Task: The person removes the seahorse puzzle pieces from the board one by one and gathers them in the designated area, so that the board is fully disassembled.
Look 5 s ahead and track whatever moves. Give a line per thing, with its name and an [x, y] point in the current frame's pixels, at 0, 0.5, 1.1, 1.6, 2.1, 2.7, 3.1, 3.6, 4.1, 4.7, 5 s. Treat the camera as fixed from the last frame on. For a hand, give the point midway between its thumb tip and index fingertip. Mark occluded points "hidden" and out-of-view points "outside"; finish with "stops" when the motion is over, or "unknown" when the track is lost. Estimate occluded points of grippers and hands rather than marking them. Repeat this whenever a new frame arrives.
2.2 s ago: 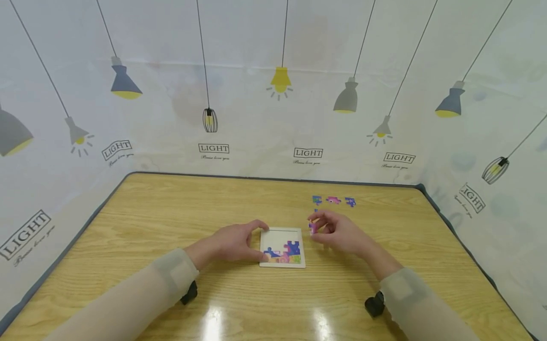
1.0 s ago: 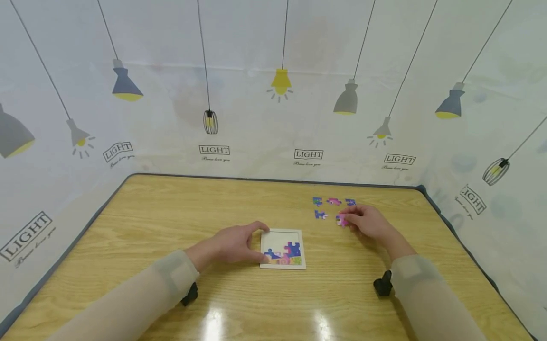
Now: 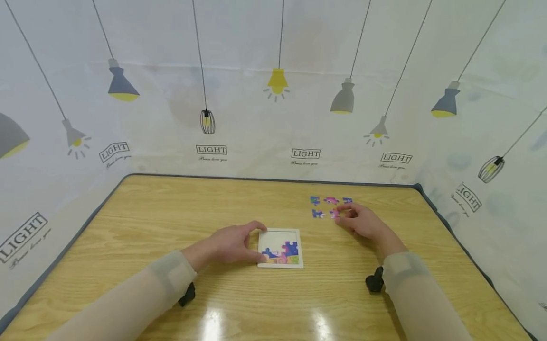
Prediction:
right hand: [333, 213] [332, 212] [332, 213] [332, 213] [336, 211] [308, 232] [293, 239] [289, 244] stops

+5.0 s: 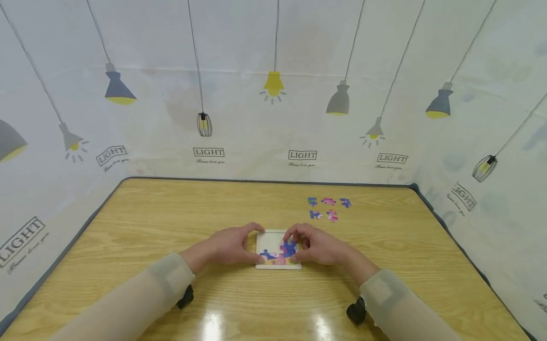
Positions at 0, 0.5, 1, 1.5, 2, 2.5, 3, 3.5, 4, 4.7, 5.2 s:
dark blue puzzle piece: [289, 248] [289, 247] [289, 240] [309, 233] [340, 222] [351, 218] stops
right hand: [287, 245] [288, 243] [291, 235] [310, 229] [338, 219] [349, 216] stops

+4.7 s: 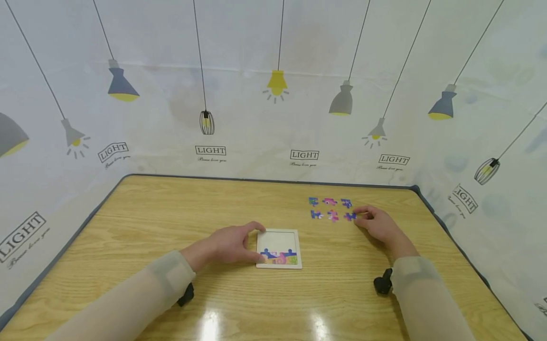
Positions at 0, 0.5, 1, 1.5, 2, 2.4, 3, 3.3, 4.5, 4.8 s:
right hand: [351, 215] [351, 214] [345, 214] [281, 239] [273, 247] stops

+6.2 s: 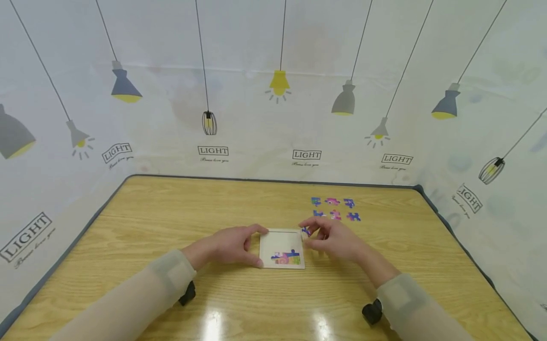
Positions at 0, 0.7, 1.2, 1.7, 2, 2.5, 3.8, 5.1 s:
blue and peach corner puzzle piece: [306, 231] [321, 230] stops
right hand: [301, 232] [317, 227] [318, 228] [318, 227] [318, 227] [319, 227] [319, 226] [290, 248]

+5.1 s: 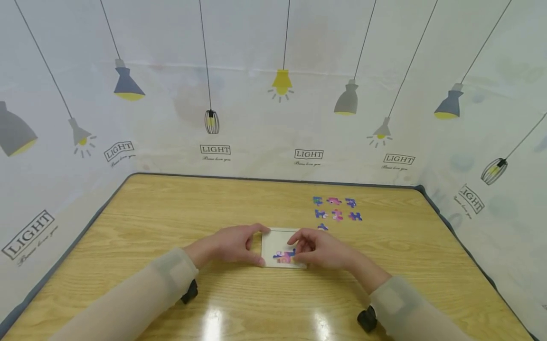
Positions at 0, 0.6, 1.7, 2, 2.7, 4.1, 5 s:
pink and blue edge puzzle piece: [285, 258] [285, 258] [284, 257] [284, 257] [286, 254] [296, 241] [346, 228]
right hand: [292, 247] [286, 253] [286, 251] [285, 251] [285, 251] [293, 237] [340, 227]

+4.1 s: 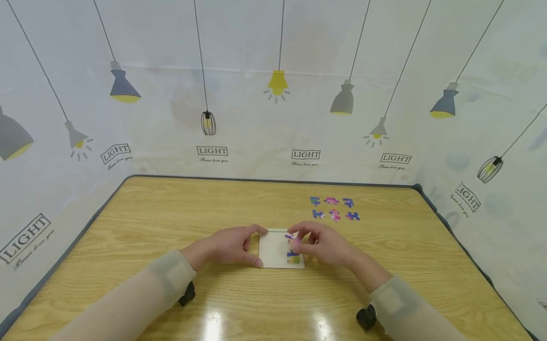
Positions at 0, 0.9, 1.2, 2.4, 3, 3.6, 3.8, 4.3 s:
pink and blue edge puzzle piece: [293, 242] [344, 228] [344, 231] [338, 232] stops
right hand: [290, 237] [337, 227] stops

